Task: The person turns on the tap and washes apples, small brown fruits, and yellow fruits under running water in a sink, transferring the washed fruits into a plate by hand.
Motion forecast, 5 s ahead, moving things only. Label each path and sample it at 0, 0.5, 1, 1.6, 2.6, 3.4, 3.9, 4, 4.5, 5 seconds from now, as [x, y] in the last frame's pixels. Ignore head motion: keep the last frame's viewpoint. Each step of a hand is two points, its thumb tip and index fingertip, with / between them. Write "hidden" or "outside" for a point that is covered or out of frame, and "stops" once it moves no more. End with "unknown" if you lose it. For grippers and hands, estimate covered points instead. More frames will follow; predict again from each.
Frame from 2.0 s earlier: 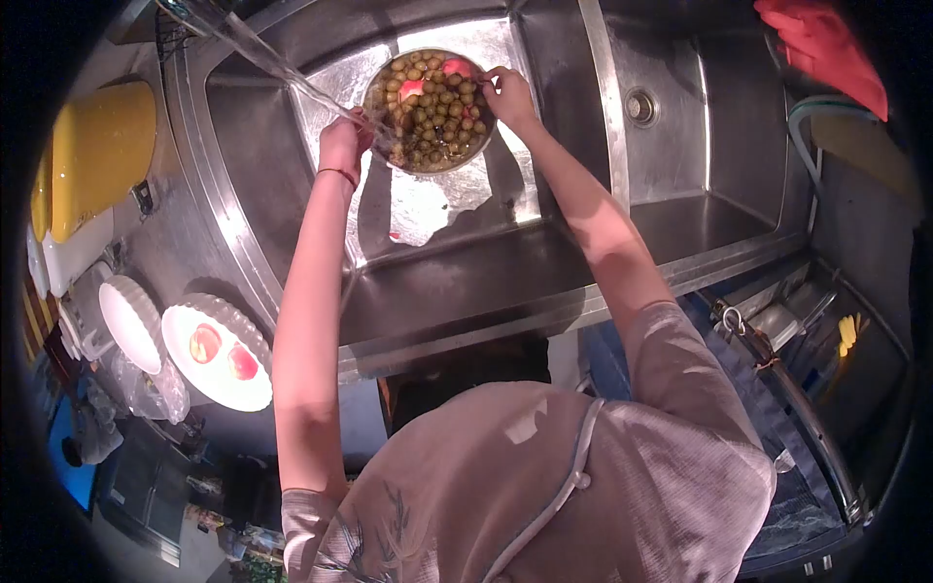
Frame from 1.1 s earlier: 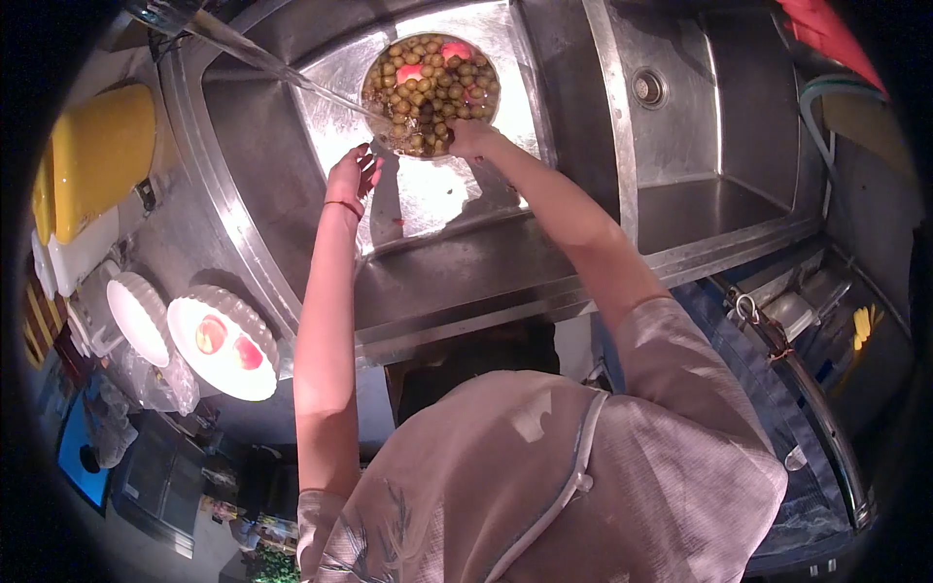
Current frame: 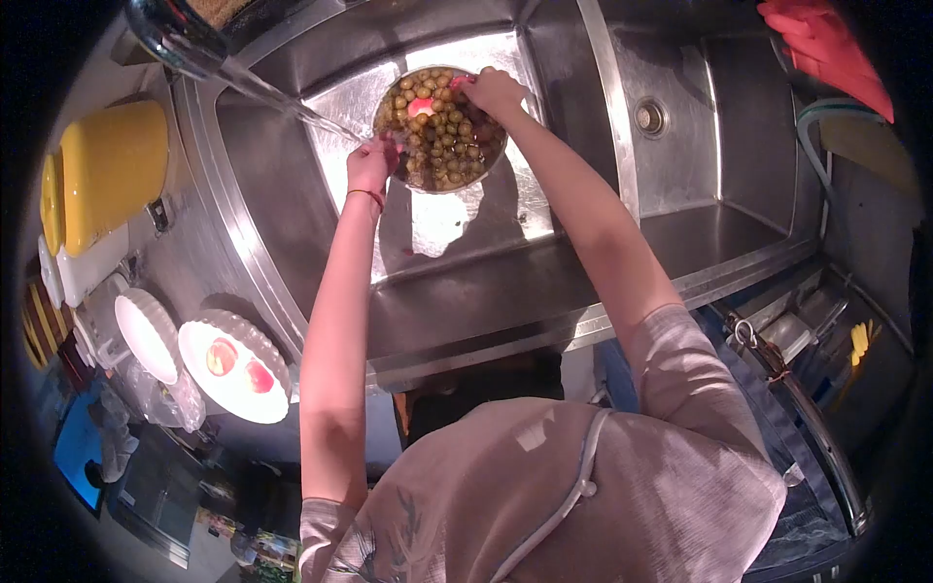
red apple: [462, 85] [463, 88] [454, 79] [375, 116] [374, 142] [272, 268] [233, 396] [235, 393] [239, 383] [242, 378]
red apple: [485, 133] [485, 133] [485, 133] [485, 133] [485, 133] [483, 130] [477, 128] [477, 127] [484, 129] [433, 133]
left hand: [384, 140]/[390, 135] [379, 133]/[387, 130] [369, 117]/[386, 113] [339, 106]/[371, 93] [340, 144]/[354, 128] [296, 264]/[247, 261] [235, 385]/[221, 401] [230, 386]/[227, 401] [234, 373]/[246, 371] [279, 230]/[259, 210]
right hand: [459, 86]/[480, 84] [454, 80]/[476, 86] [459, 74]/[483, 79] [409, 84]/[410, 69] [392, 104]/[364, 116] [486, 147]/[497, 124] [483, 138]/[475, 107] [487, 136]/[473, 104] [481, 132]/[478, 106] [447, 140]/[441, 113]

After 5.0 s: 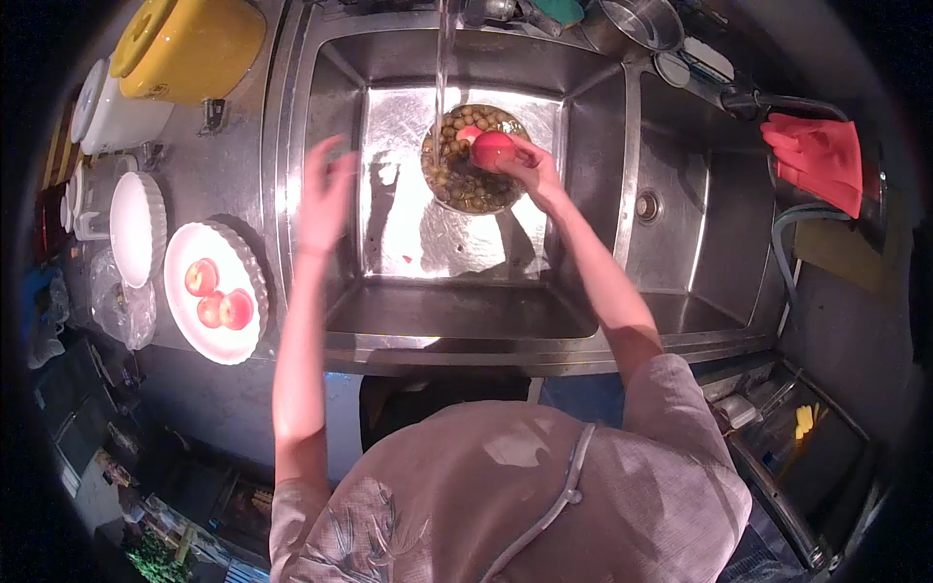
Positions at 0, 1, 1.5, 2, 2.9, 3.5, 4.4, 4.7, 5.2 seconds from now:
red apple: [493, 150] [454, 125] [434, 130] [382, 145] [225, 274] stops
red apple: [468, 136] [468, 136] [468, 136] hidden hidden [472, 135] [481, 132] [457, 132] [433, 146]
left hand: [354, 163]/[341, 141] [446, 112]/[441, 99] [419, 104]/[446, 125] [385, 136]/[374, 129] [237, 278]/[202, 264] [339, 255]/[323, 234] [439, 123]/[438, 115] [441, 103]/[463, 112] [412, 127]/[440, 127]
right hand: [500, 160]/[500, 139] [476, 110]/[457, 103] [452, 109]/[437, 108] [449, 118]/[457, 109] [489, 99]/[478, 108] [472, 136]/[485, 138] [497, 121]/[492, 133] [472, 119]/[457, 145] [452, 126]/[440, 124]

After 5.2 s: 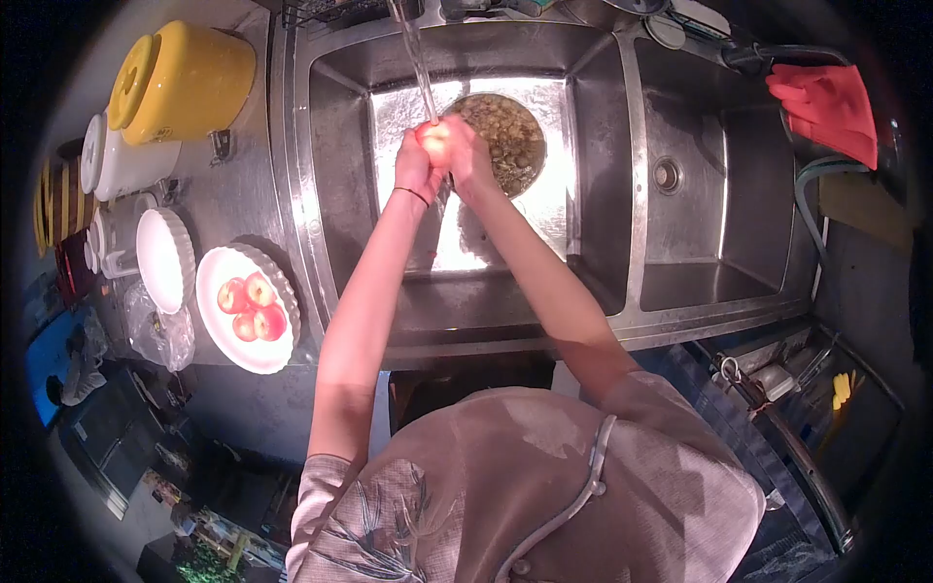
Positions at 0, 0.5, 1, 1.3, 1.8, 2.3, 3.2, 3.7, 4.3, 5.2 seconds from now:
red apple: [436, 143] [449, 139] [428, 141] [413, 181] [313, 273] [221, 339] [230, 296] [236, 273] stops
handful of small brown fruits: hidden hidden hidden hidden hidden hidden hidden hidden [448, 158] [410, 151]
left hand: [411, 128]/[439, 124] [363, 153]/[401, 134] [360, 192]/[361, 180] [378, 196]/[394, 188] [289, 274]/[300, 247] [238, 340]/[204, 334] [246, 244]/[227, 237] [461, 182]/[462, 166] [441, 143]/[448, 143] [396, 132]/[403, 131]
right hand: [448, 122]/[437, 122] [470, 118]/[440, 125] [436, 113]/[425, 134] [426, 154]/[407, 163] [432, 122]/[424, 124] [433, 84]/[433, 95] [512, 164]/[512, 164] [508, 195]/[512, 182] [521, 138]/[508, 138] [439, 118]/[427, 125]

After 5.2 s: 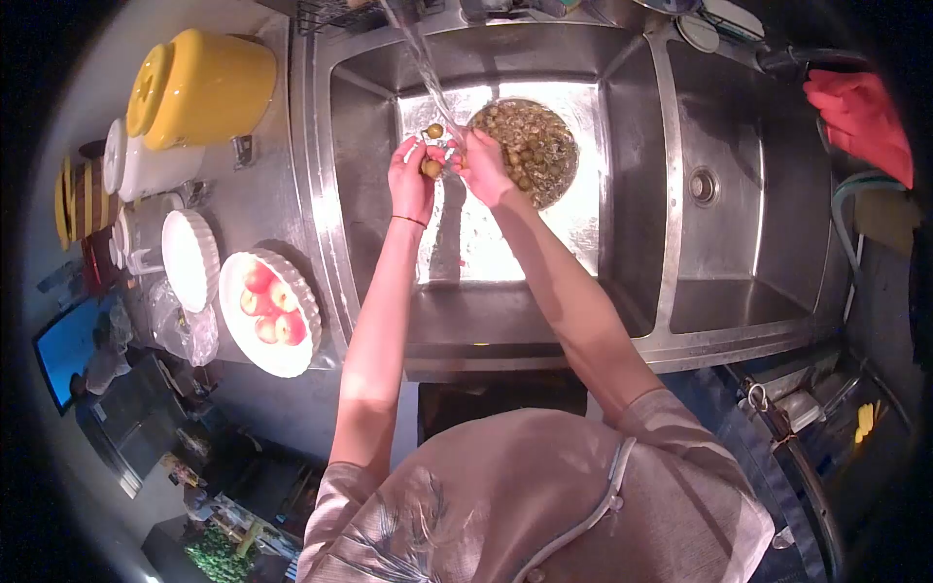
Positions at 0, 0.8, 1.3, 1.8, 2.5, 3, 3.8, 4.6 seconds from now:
handful of small brown fruits: [434, 160] [457, 168] [453, 167] [282, 310] [291, 324] stops
handful of small brown fruits: hidden hidden hidden hidden hidden hidden [530, 150] [479, 158]
left hand: [418, 141]/[425, 140] [443, 151]/[451, 147] [442, 166]/[442, 155] [258, 323]/[258, 324] [322, 302]/[311, 289] [467, 160]/[471, 160] [502, 147]/[499, 146] [461, 166]/[474, 165]
right hand: [464, 126]/[451, 134] [474, 141]/[466, 134] [489, 136]/[478, 133] [287, 263]/[286, 263] [449, 209]/[445, 206] [544, 170]/[559, 156] [538, 155]/[550, 146] [492, 145]/[474, 152]

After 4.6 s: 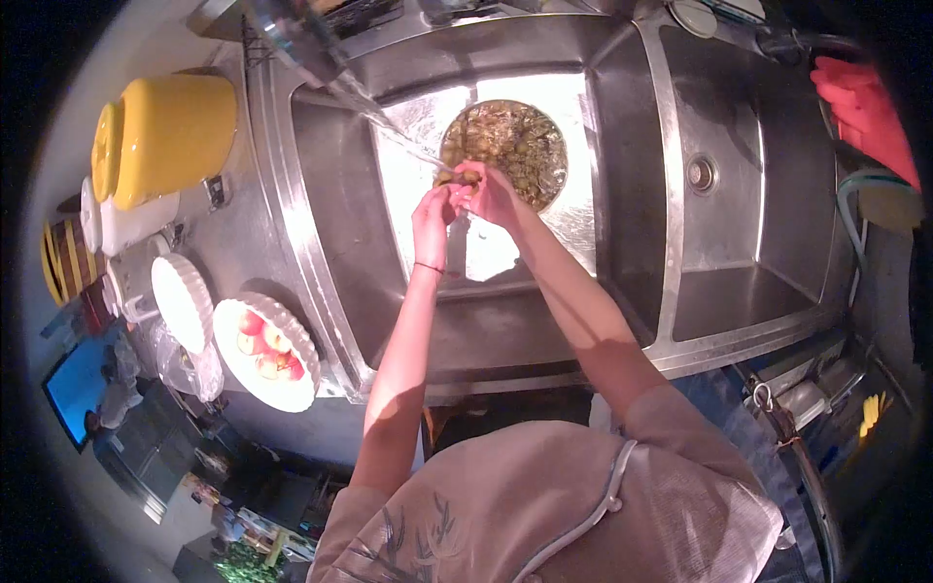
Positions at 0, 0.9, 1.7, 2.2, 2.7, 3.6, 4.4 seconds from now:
handful of small brown fruits: [459, 178] [431, 271] [415, 174] [503, 191] [475, 159] [396, 250] [291, 370]
left hand: [440, 190]/[455, 186] [415, 286]/[412, 272] [356, 378]/[339, 368] [345, 394]/[333, 387] [352, 396]/[341, 389] [318, 409]/[311, 403] [289, 383]/[277, 369]
right hand: [472, 162]/[454, 170] [427, 258]/[412, 256] [428, 160]/[402, 152] [512, 192]/[487, 177] [498, 140]/[465, 133] [365, 254]/[381, 248] [345, 336]/[347, 342]

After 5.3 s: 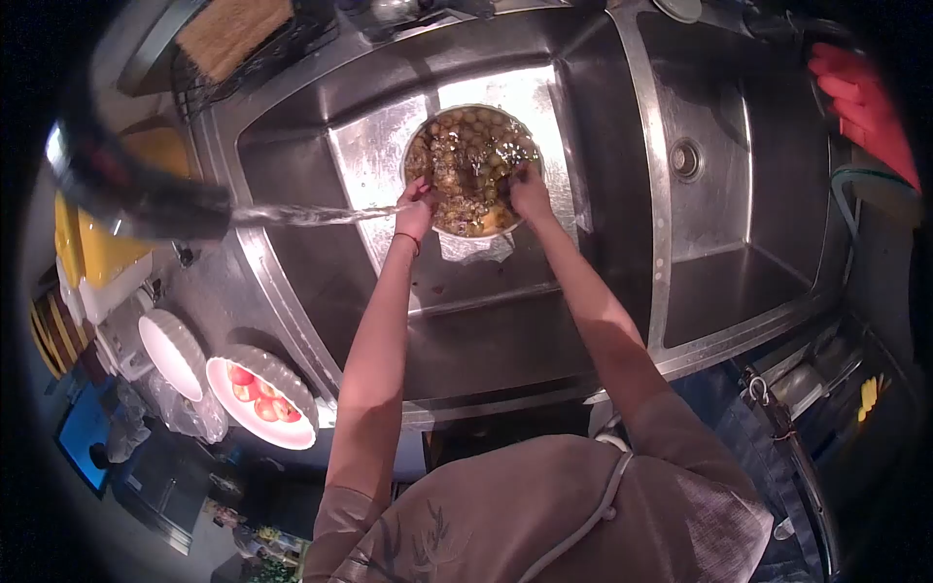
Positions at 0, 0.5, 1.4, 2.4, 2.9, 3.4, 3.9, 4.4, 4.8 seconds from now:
handful of small brown fruits: hidden [482, 151] [477, 152] [465, 175] [425, 194] [387, 242] [462, 280] [307, 455] [275, 452]
left hand: [428, 195]/[427, 178] [456, 151]/[437, 138] [463, 137]/[465, 133] [425, 177]/[434, 162] [386, 188]/[399, 174] [355, 234]/[358, 208] [444, 270]/[437, 253] [293, 483]/[277, 464] [258, 457]/[255, 445]
right hand: [512, 178]/[519, 167] [505, 154]/[515, 138] [481, 151]/[485, 142] [483, 148]/[469, 144] [440, 161]/[426, 154] [392, 200]/[386, 187] [467, 247]/[455, 247] [308, 444]/[296, 408] [259, 440]/[253, 419]

